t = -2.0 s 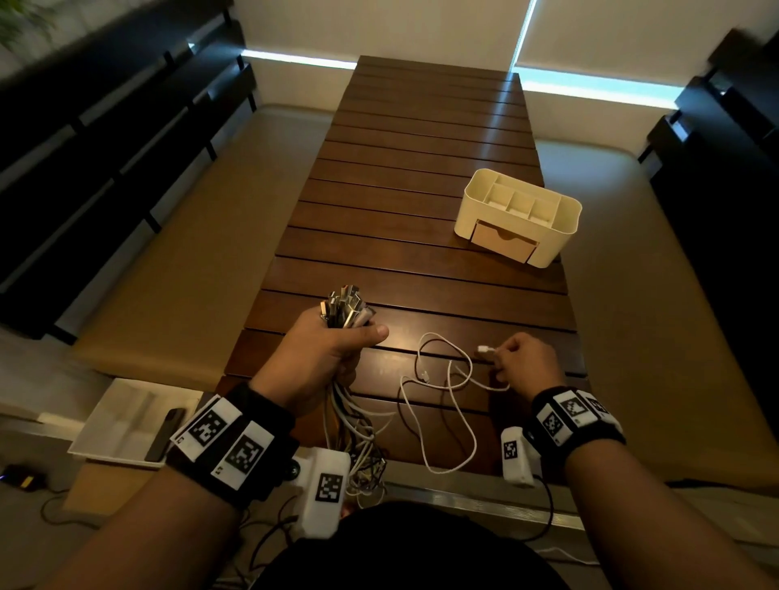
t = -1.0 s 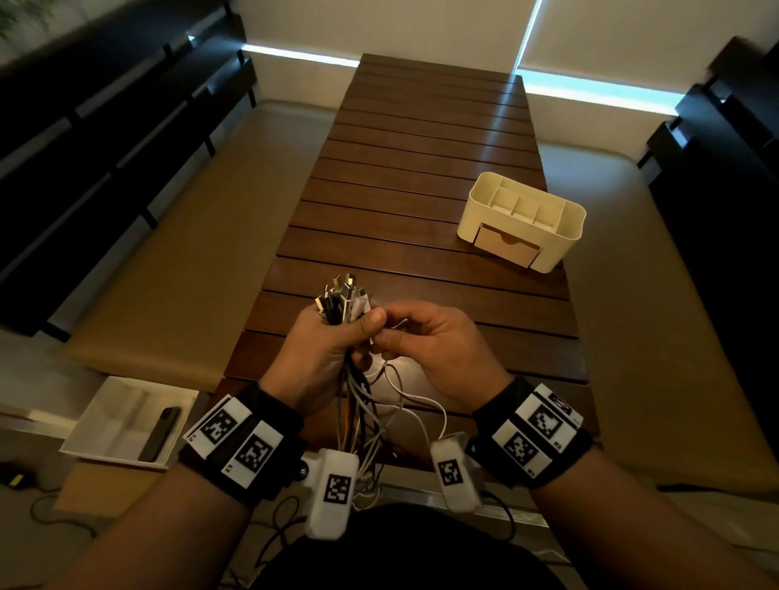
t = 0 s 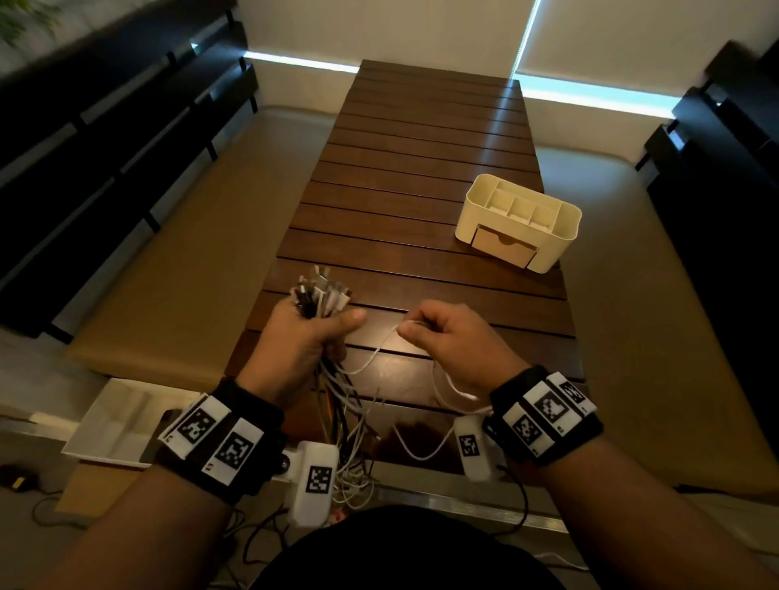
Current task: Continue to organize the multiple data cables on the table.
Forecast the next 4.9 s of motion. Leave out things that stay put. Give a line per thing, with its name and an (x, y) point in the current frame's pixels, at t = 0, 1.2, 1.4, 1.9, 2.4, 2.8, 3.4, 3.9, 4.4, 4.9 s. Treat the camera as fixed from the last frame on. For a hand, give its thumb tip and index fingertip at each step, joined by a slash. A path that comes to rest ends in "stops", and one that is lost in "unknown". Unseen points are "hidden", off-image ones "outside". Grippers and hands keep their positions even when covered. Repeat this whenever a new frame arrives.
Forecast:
bundle of data cables: (331, 367) (308, 364) (343, 354) (281, 363) (345, 358) (281, 369) (314, 356) (294, 379) (314, 384) (339, 341)
white data cable: (420, 383) (386, 343) (377, 372) (399, 314) (387, 357) (388, 337) (424, 409) (418, 422) (393, 404) hidden
left hand: (366, 313)/(349, 308) (343, 304)/(337, 302) (385, 333)/(375, 333) (313, 323)/(307, 327) (383, 343)/(379, 333) (311, 321)/(309, 322) (351, 325)/(351, 309) (336, 330)/(327, 327) (348, 323)/(345, 322) (341, 252)/(349, 256)
right hand: (401, 324)/(402, 335) (407, 339)/(405, 344) (378, 333)/(384, 335) (448, 315)/(457, 328) (387, 335)/(384, 351) (439, 345)/(441, 357) (387, 341)/(385, 366) (395, 385)/(394, 406) (371, 407)/(379, 344) (338, 396)/(343, 400)

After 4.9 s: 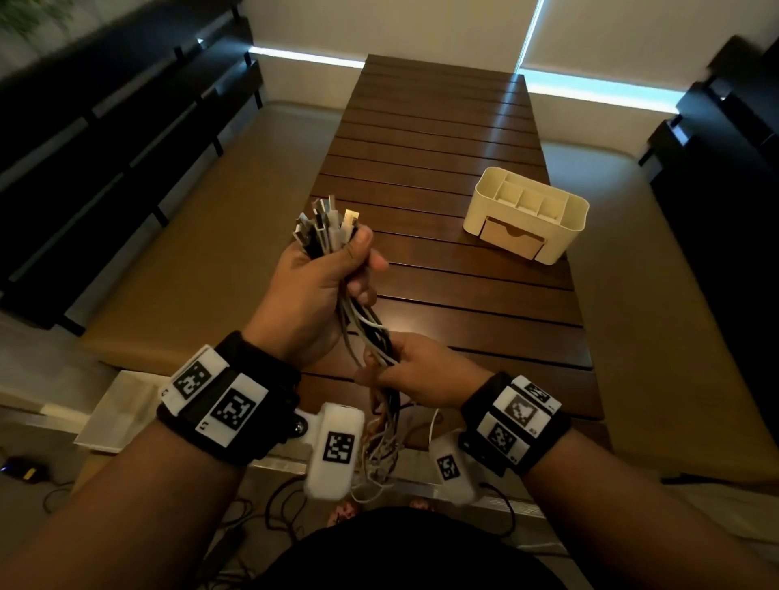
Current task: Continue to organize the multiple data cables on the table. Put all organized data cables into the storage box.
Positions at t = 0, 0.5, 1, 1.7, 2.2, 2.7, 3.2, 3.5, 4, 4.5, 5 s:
bundle of data cables: (363, 322) (373, 320) (401, 329) (406, 301) (411, 296) (408, 212) (379, 200) (363, 190) (366, 194) (395, 202) (364, 225)
left hand: (368, 235)/(374, 239) (383, 229)/(375, 251) (448, 268)/(454, 265) (450, 242)/(445, 245) (453, 226)/(449, 226) (425, 105)/(432, 124) (341, 26)/(343, 57) (331, 21)/(333, 44) (353, 25)/(350, 55) (385, 55)/(379, 84) (294, 80)/(298, 104)
right hand: (359, 377)/(366, 380) (389, 423)/(372, 360) (430, 220)/(405, 159) (426, 177)/(381, 165) (458, 149)/(427, 107) (384, 271)/(394, 268) (384, 236)/(381, 228) (414, 216)/(412, 223) (441, 262)/(409, 229) (377, 246)/(387, 248) (377, 265)/(383, 265)

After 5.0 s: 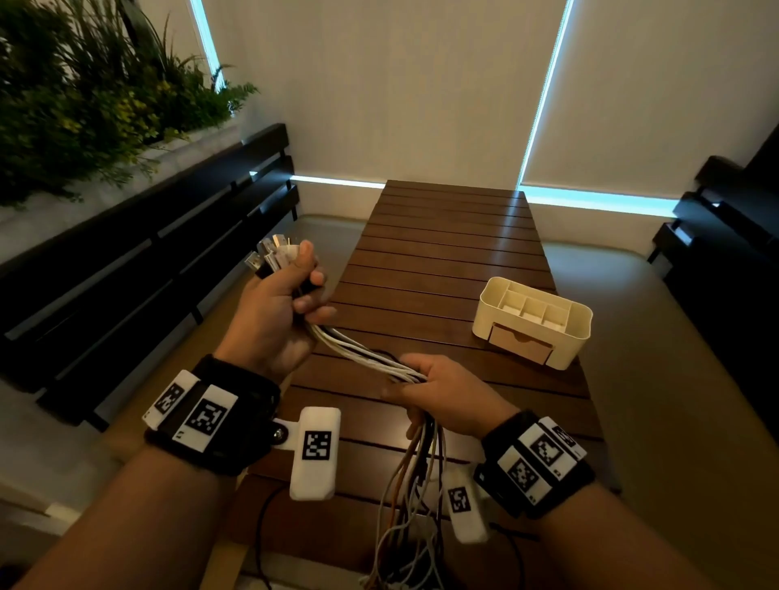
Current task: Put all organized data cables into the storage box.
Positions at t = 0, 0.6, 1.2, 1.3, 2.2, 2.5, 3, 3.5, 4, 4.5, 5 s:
bundle of data cables: (363, 355) (389, 369) (404, 305) (405, 268) (391, 320) (393, 328) (369, 315) (315, 237) (346, 334) (383, 360) (378, 349)
left hand: (309, 246)/(312, 263) (422, 369)/(424, 344) (393, 298)/(392, 288) (384, 263)/(384, 253) (398, 337)/(408, 301) (417, 351)/(429, 321) (399, 294)/(389, 270) (331, 193)/(331, 195) (379, 329)/(370, 319) (403, 383)/(412, 361) (384, 373)/(398, 344)
right hand: (376, 390)/(381, 390) (387, 350)/(396, 321) (395, 342)/(394, 330) (404, 300)/(404, 285) (416, 298)/(384, 306) (404, 302)/(381, 320) (359, 387)/(363, 318) (387, 326)/(389, 324) (421, 307)/(408, 321) (410, 305)/(404, 319) (422, 300)/(410, 311)

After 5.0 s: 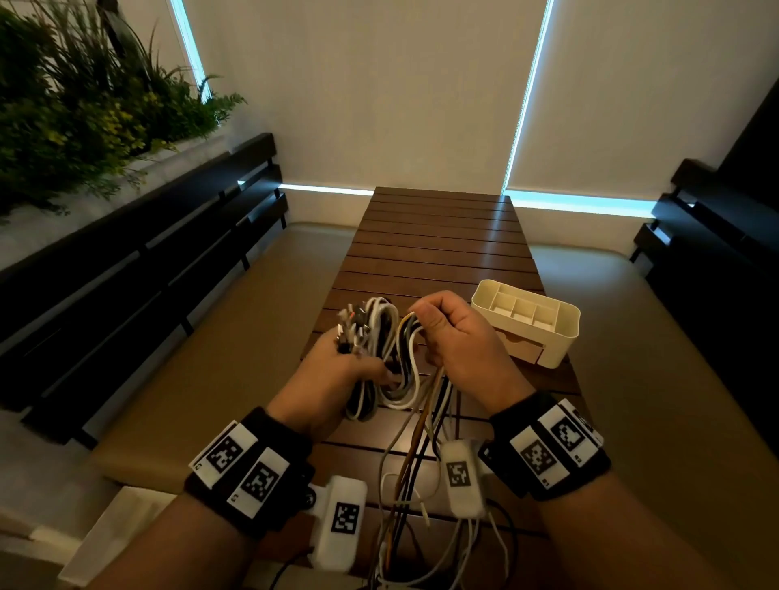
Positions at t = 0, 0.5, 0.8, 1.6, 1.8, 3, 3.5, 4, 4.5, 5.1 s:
bundle of data cables: (377, 353) (340, 313) (387, 334) (325, 275) (285, 245) (342, 314) (311, 308) (341, 378) (383, 396) (403, 364)
left hand: (384, 376)/(396, 347) (361, 311)/(361, 294) (418, 343)/(417, 324) (347, 240)/(337, 256) (294, 193)/(281, 216) (371, 298)/(354, 310) (326, 264)/(320, 276) (366, 358)/(371, 361) (405, 399)/(421, 387) (430, 364)/(436, 347)
right hand: (419, 303)/(407, 315) (429, 337)/(405, 334) (404, 287)/(383, 259) (407, 339)/(411, 337) (433, 316)/(444, 313) (378, 375)/(372, 308) (372, 381)/(383, 389) (417, 341)/(416, 351) (403, 338)/(402, 349) (434, 325)/(426, 307)

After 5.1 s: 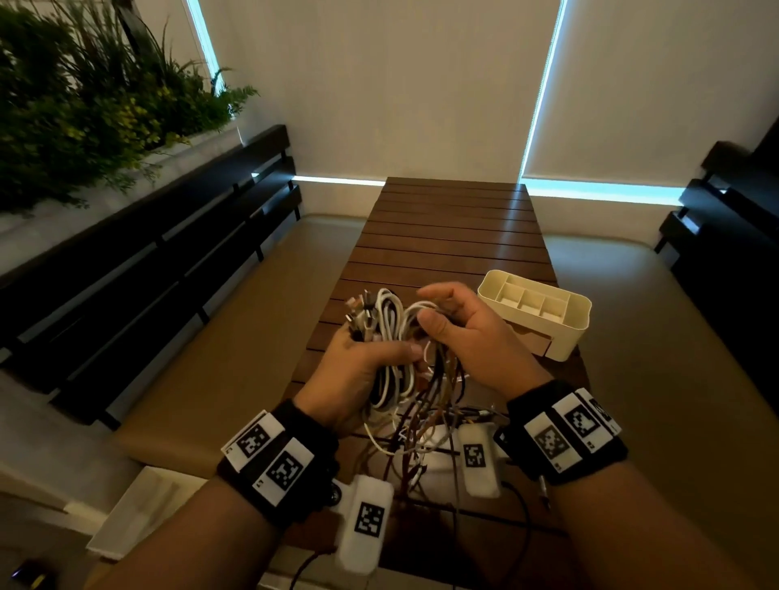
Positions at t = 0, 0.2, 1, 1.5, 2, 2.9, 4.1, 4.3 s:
bundle of data cables: (392, 353) (390, 338) (403, 327) (341, 330) (343, 345) (340, 326) (354, 310) (358, 305)
left hand: (419, 353)/(426, 336) (414, 332)/(414, 327) (427, 328)/(440, 292) (371, 337)/(381, 324) (363, 350)/(370, 339) (361, 320)/(365, 310) (383, 322)/(384, 301) (384, 312)/(388, 283)
right hand: (423, 313)/(417, 295) (418, 354)/(416, 333) (424, 319)/(419, 292) (429, 299)/(407, 333) (393, 284)/(385, 253) (389, 280)/(371, 302) (361, 268)/(341, 261) (360, 271)/(355, 258)

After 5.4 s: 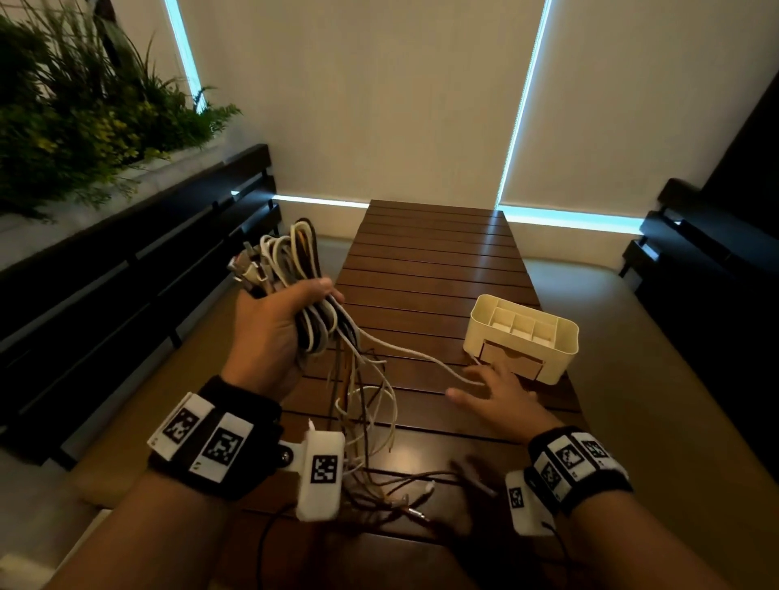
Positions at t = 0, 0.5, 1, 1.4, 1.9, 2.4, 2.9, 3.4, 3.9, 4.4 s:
bundle of data cables: (304, 292) (305, 293) (360, 307) (308, 319) (295, 321) (333, 326) (368, 361) (389, 367) (395, 375) (386, 383)
left hand: (325, 284)/(325, 282) (327, 287)/(325, 284) (379, 299)/(374, 288) (328, 298)/(329, 282) (314, 305)/(316, 305) (350, 315)/(348, 311) (392, 354)/(397, 361) (393, 365)/(407, 356) (419, 379)/(426, 357) (409, 384)/(417, 361)
right hand: (441, 393)/(453, 375) (490, 384)/(473, 305) (357, 372)/(366, 290) (367, 393)/(372, 386) (411, 358)/(410, 372) (393, 345)/(384, 364) (408, 361)/(422, 332) (423, 316)/(428, 309) (399, 313)/(423, 299) (393, 323)/(394, 329)

